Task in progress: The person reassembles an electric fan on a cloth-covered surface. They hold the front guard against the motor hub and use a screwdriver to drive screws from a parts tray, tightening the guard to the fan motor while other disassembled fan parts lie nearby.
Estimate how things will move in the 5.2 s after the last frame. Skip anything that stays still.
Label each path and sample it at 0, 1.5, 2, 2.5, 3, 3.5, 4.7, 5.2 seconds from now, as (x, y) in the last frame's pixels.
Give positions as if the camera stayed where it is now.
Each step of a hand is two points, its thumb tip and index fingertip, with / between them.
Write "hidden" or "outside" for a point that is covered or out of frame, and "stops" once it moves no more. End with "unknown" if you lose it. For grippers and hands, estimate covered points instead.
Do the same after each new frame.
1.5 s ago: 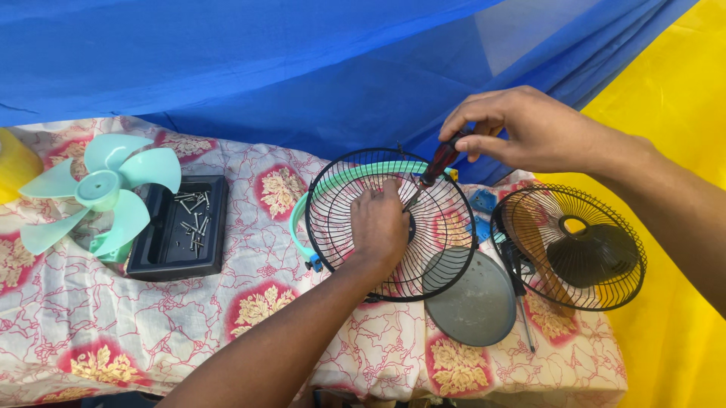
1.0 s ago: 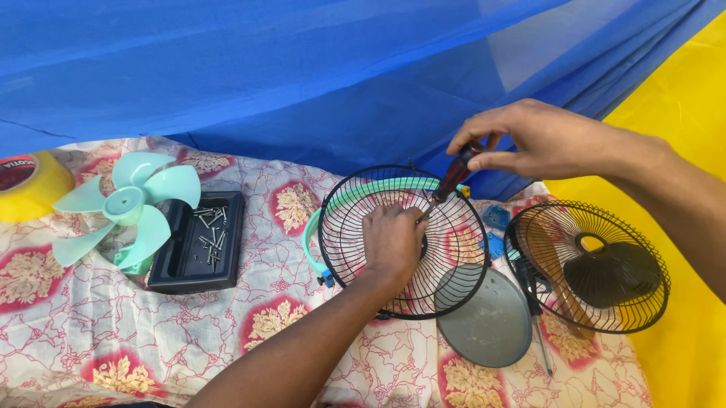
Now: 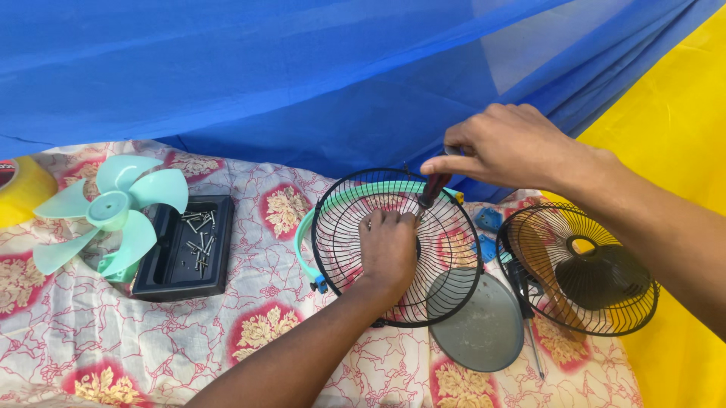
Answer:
right hand: (429, 172)/(462, 162) (451, 177)/(440, 151) (445, 174)/(455, 161) (439, 174)/(447, 153) (456, 178)/(453, 158) (454, 183)/(442, 154) (465, 182)/(452, 159) (450, 170)/(477, 162)

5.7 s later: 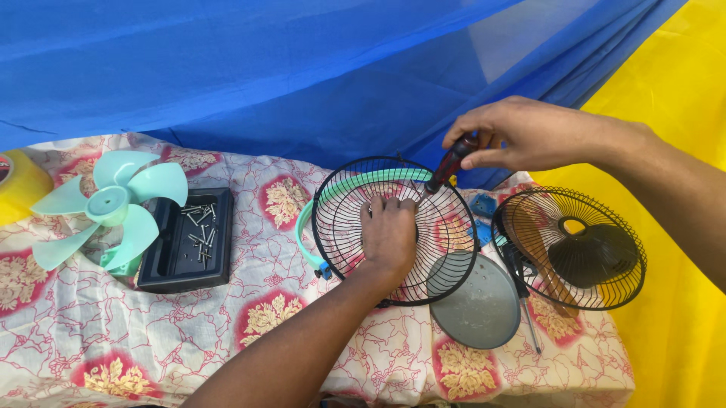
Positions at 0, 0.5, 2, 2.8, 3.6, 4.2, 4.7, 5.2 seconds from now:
right hand: (462, 171)/(445, 147) (452, 169)/(451, 150) (462, 178)/(450, 157) (445, 172)/(443, 170) (444, 190)/(435, 177) (446, 193)/(440, 171) (445, 196)/(438, 176) (452, 200)/(437, 181)

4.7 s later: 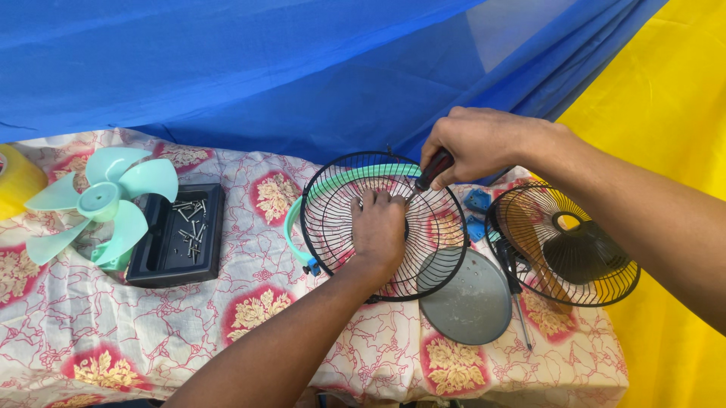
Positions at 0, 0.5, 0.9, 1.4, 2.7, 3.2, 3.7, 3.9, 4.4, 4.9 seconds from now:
dark red-handled screwdriver: (427, 178) (428, 180) (424, 175) (444, 173) (385, 218) (381, 216) (385, 216) (385, 215) (408, 160) (405, 163)
small silver screw: hidden hidden hidden hidden hidden hidden hidden hidden (334, 187) (376, 190)
left hand: (394, 227)/(398, 207) (397, 222)/(397, 207) (399, 219)/(399, 205) (313, 152)/(301, 144) (326, 203)/(337, 214) (233, 195)/(226, 196) (197, 226)/(181, 214) (199, 213)/(182, 204) (360, 192)/(356, 190) (353, 177)/(340, 166)
right hand: (436, 191)/(429, 171) (442, 195)/(427, 176) (433, 189)/(424, 169) (464, 188)/(473, 179) (387, 243)/(388, 213) (385, 240)/(388, 214) (387, 240)/(392, 212) (387, 240)/(391, 213) (396, 187)/(399, 190) (395, 193)/(395, 194)

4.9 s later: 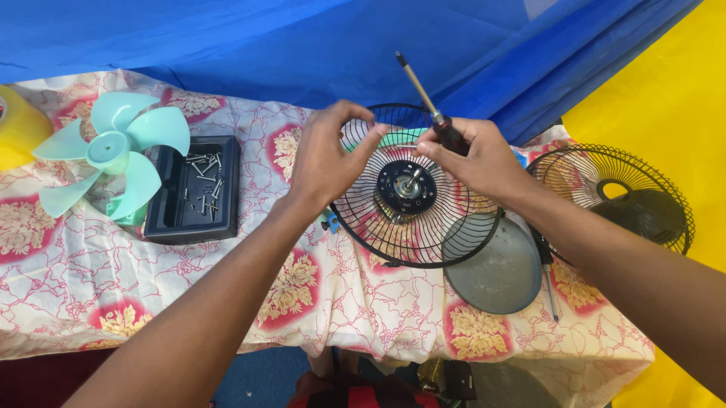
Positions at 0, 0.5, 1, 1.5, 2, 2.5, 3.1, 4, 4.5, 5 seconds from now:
dark red-handled screwdriver: (437, 116) (435, 143) (434, 144) (434, 141) (438, 165) (430, 173) (433, 143) (441, 143) (438, 144) (397, 156)
small silver screw: (403, 145) (415, 171) hidden hidden hidden hidden hidden hidden hidden hidden
left hand: (378, 130)/(364, 117) (356, 148)/(355, 164) (352, 166)/(363, 177) (346, 162)/(365, 173) (342, 158)/(365, 171) (345, 156)/(361, 173) (351, 154)/(365, 172) (352, 154)/(368, 172) (350, 155)/(362, 172) (352, 158)/(368, 170)
right hand: (423, 149)/(423, 150) (426, 170)/(427, 171) (423, 170)/(421, 167) (424, 170)/(422, 167) (437, 186)/(438, 177) (437, 196)/(443, 188) (433, 171)/(445, 163) (449, 169)/(458, 161) (443, 171)/(455, 165) (412, 178)/(417, 159)

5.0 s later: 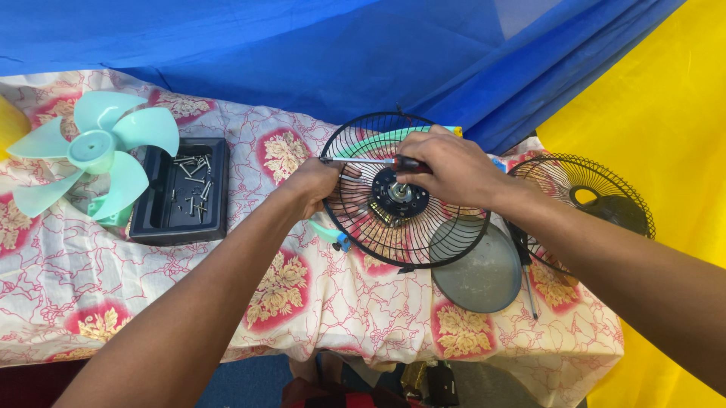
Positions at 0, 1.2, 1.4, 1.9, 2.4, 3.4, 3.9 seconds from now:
dark red-handled screwdriver: (386, 162) (398, 126) (414, 128) (441, 133) (438, 142) (413, 180) (410, 189)
left hand: (340, 165)/(356, 176) (346, 152)/(363, 169) (345, 147)/(367, 170) (329, 126)/(379, 172) (334, 120)/(382, 158) (337, 130)/(382, 165) (336, 130)/(384, 166)
right hand: (400, 184)/(404, 165) (402, 153)/(412, 146) (406, 155)/(411, 159) (430, 156)/(435, 161) (429, 166)/(428, 164) (410, 202)/(415, 196) (409, 213)/(414, 206)

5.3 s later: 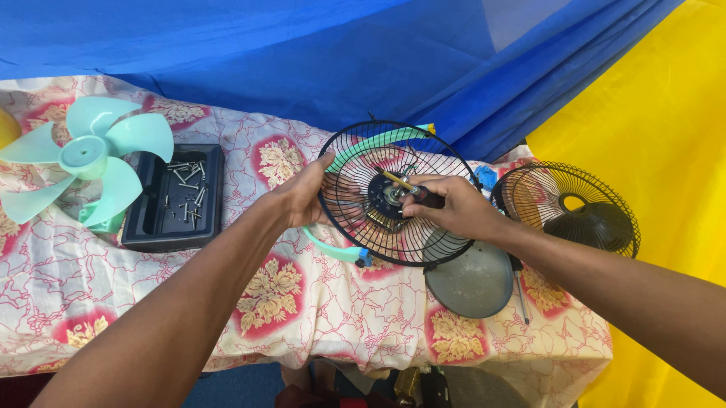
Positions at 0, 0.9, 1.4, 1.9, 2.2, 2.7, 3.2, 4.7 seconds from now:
dark red-handled screwdriver: (413, 189) (402, 190) (393, 197) (403, 193) (403, 186) (407, 187) (423, 186) (450, 201)
left hand: (332, 153)/(363, 188) (337, 155)/(362, 184) (337, 156)/(359, 185) (335, 156)/(358, 185) (335, 157)/(359, 185) (337, 156)/(359, 183) (333, 148)/(331, 162) (391, 209)/(396, 198)
right hand: (407, 215)/(408, 210) (403, 215)/(407, 206) (401, 217)/(408, 202) (402, 214)/(415, 206) (402, 211)/(412, 209) (402, 211)/(413, 213) (434, 207)/(424, 188) (468, 211)/(452, 190)

